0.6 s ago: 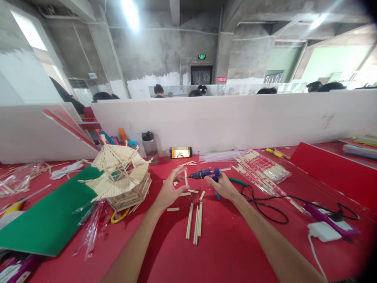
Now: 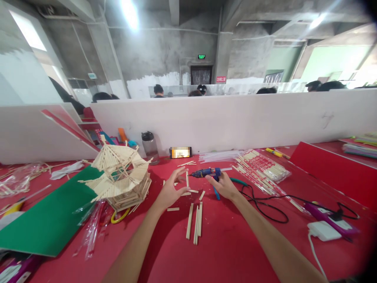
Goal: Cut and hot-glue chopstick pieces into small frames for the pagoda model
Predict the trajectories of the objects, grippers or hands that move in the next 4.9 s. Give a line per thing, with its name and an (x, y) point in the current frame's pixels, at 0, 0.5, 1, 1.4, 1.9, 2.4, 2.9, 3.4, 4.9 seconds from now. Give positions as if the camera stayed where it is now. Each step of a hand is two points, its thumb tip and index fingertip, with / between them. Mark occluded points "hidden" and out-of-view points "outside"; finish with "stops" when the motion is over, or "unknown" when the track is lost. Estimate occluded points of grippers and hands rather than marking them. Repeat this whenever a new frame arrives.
blue hot glue gun: (207, 173) (207, 175) (207, 175) (207, 175) (208, 172) (207, 175) (210, 171) (212, 167) (228, 166)
right hand: (207, 176)/(211, 182) (206, 177)/(208, 183) (206, 179)/(208, 182) (206, 180)/(209, 183) (207, 176)/(212, 182) (206, 178)/(210, 185) (208, 174)/(211, 181) (212, 170)/(216, 179) (230, 172)/(234, 168)

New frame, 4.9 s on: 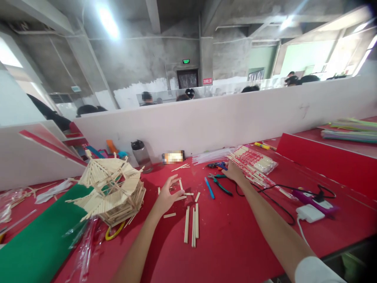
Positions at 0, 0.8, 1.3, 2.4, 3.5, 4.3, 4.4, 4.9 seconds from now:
short chopstick piece: (181, 184) (179, 183) (179, 183) (185, 186) (189, 188) (191, 190) stops
short chopstick piece: (197, 197) (197, 197) (197, 197) (194, 185) (192, 189) stops
left hand: (183, 190)/(178, 176) (181, 189)/(176, 175) (182, 190)/(177, 175) (188, 195)/(184, 177) (193, 197)/(190, 178) (194, 199)/(192, 180) stops
right hand: (223, 170)/(227, 166) (221, 169)/(224, 164) (199, 196)/(199, 197) (194, 183)/(193, 181) (191, 187)/(193, 184) (191, 190)/(192, 186) (190, 189)/(192, 186) (195, 190)/(193, 188)

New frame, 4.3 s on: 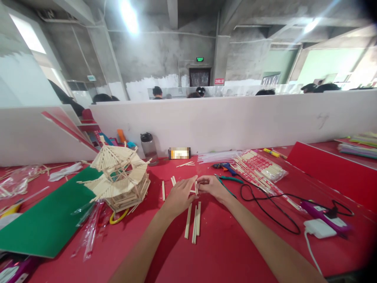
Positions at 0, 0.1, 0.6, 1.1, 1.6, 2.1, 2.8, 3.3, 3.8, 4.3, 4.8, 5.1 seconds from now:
short chopstick piece: (196, 187) (195, 187) (198, 188) (201, 189) (202, 189) (202, 190) (203, 191) (203, 191) (203, 190) (204, 182) (201, 180) (199, 179)
short chopstick piece: (197, 187) (197, 187) (199, 188) (202, 190) (203, 190) (204, 190) (204, 192) (204, 192) (204, 191) (205, 183) (201, 182) (199, 181)
left hand: (198, 196)/(198, 177) (198, 196)/(198, 177) (200, 197)/(199, 176) (203, 200)/(202, 178) (204, 201)/(203, 179) (204, 201)/(201, 176) (205, 203)/(203, 179) (205, 203)/(204, 179) (205, 203)/(203, 180) (205, 199)/(201, 176) (199, 189)/(201, 182) (195, 186)/(197, 184)
right hand: (196, 187)/(196, 184) (195, 186)/(196, 183) (200, 188)/(198, 186) (203, 189)/(198, 184) (205, 189)/(199, 184) (205, 190)/(199, 184) (205, 192)/(199, 187) (204, 191)/(200, 188) (205, 190)/(202, 189) (207, 183)/(206, 180) (204, 182)/(204, 179) (200, 182)/(199, 179)

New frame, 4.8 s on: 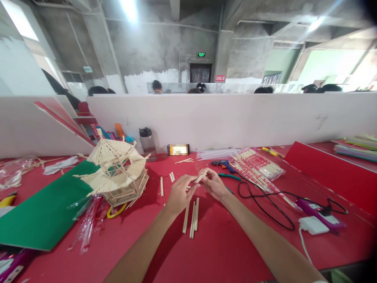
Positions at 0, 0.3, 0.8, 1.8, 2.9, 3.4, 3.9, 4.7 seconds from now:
short chopstick piece: (200, 177) (198, 176) (198, 177) (194, 181) (197, 180) (198, 182) stops
short chopstick piece: (201, 178) (199, 178) (198, 177) (195, 182) (198, 181) (198, 183) stops
left hand: (198, 185)/(200, 179) (194, 183)/(196, 180) (194, 183)/(195, 182) (190, 183)/(192, 184) (180, 188)/(181, 186) (178, 191)/(182, 192) (175, 192)/(179, 191) (171, 187)/(175, 187)
right hand: (203, 178)/(203, 176) (200, 178)/(198, 176) (199, 177)/(198, 177) (195, 182)/(193, 182) (198, 179)/(199, 180) (197, 183)/(200, 181) (197, 184)/(198, 185) (200, 183)/(198, 182)

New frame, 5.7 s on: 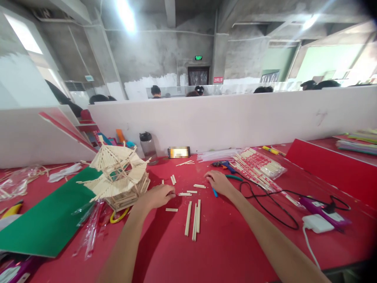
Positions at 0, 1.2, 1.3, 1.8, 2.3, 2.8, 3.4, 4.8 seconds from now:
short chopstick piece: (199, 186) (192, 179) (192, 178) (193, 180) (193, 179) (194, 180) (187, 178) (190, 184)
short chopstick piece: (200, 187) (193, 180) (193, 179) (193, 180) (194, 180) (194, 181) (188, 177) (192, 184)
left hand: (173, 195)/(171, 198) (190, 184)/(192, 178) (189, 185)/(192, 178) (191, 186)/(192, 180) (191, 186)/(192, 181) (191, 186)/(192, 183) (185, 179)/(185, 170) (191, 194)/(190, 177)
right hand: (208, 177)/(205, 178) (196, 179)/(194, 175) (196, 178)/(194, 173) (197, 178)/(194, 171) (199, 177)/(194, 172) (199, 178)/(194, 173) (192, 183)/(188, 178) (191, 182)/(189, 184)

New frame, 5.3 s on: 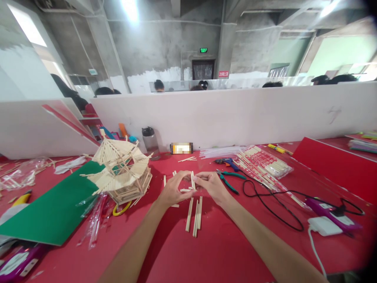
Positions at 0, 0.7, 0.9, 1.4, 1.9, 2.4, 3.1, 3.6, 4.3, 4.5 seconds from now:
right hand: (193, 178)/(192, 180) (194, 178)/(193, 179) (195, 176)/(194, 177) (195, 176)/(194, 177) (196, 175)/(193, 177) (195, 175)/(193, 177) (198, 173)/(196, 173) (197, 174)/(195, 175) stops

